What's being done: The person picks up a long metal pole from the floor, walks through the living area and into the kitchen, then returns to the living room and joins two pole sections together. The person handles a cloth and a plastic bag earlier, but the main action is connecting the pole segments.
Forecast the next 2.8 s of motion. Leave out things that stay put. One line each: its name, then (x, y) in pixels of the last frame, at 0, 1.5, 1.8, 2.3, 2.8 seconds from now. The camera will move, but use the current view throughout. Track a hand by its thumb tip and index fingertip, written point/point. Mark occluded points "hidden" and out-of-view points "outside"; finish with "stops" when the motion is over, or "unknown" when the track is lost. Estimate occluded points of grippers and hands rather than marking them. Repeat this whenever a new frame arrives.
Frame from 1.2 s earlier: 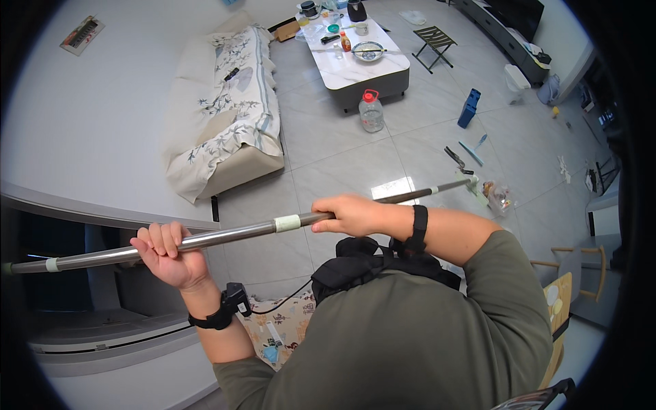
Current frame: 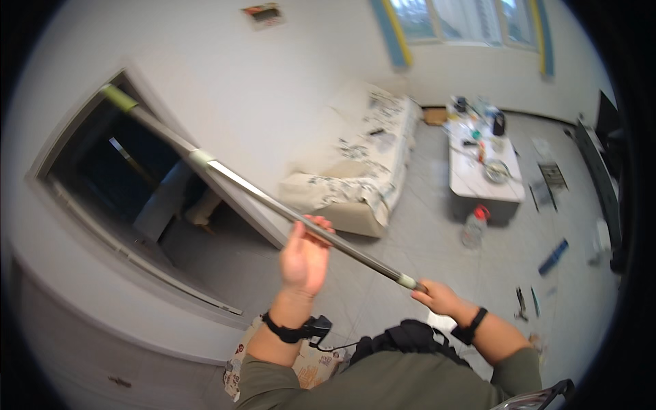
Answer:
long metal mop pole with green fittings: (406, 281) (378, 295) (392, 292) (402, 302) (400, 309)
left hand: (291, 218)/(305, 226) (246, 230)/(264, 241) (272, 237)/(272, 245) (277, 239)/(291, 251) (265, 251)/(277, 264)
right hand: (410, 297)/(419, 298) (385, 310)/(395, 307) (395, 308)/(406, 305) (413, 315)/(424, 314) (407, 320)/(418, 318)

